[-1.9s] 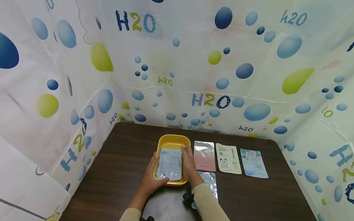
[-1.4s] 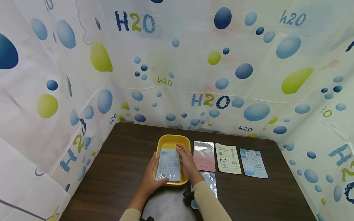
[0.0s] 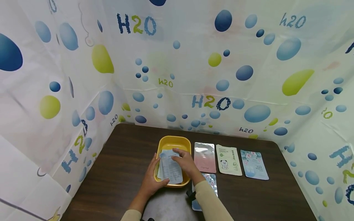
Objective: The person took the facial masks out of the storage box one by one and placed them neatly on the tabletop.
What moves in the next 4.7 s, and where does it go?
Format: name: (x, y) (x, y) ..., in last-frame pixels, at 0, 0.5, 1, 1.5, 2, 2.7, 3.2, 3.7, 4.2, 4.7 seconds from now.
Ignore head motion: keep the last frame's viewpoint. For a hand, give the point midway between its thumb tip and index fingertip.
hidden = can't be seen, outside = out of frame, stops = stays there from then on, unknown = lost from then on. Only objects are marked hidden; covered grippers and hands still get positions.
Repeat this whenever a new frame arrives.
light blue facial mask packet: (171, 166) (175, 164) (180, 160) (189, 156) (203, 156) (222, 166) (231, 178) (233, 186) (232, 196) (234, 194)
right hand: (168, 152) (174, 150) (181, 146) (191, 143) (205, 143) (222, 151) (229, 161) (232, 169) (233, 178) (236, 175)

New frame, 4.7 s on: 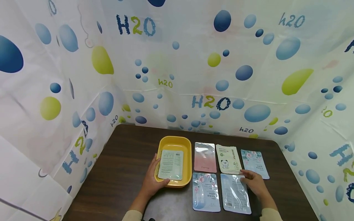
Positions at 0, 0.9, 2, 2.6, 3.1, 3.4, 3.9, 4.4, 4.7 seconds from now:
right hand: (236, 175) (244, 168) (241, 148) (225, 140) (207, 137) (198, 135) (185, 137) (180, 145) (178, 147)

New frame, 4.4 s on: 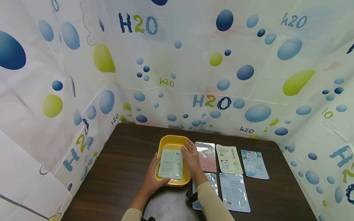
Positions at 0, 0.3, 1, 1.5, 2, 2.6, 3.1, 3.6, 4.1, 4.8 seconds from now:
pale green facial mask packet: (171, 164) (171, 164) (170, 164) (169, 163) (170, 163) (173, 156) (178, 152) (194, 148) (207, 146) (234, 145)
right hand: (180, 144) (178, 146) (177, 146) (173, 149) (172, 148) (179, 143) (186, 140) (201, 136) (215, 134) (242, 134)

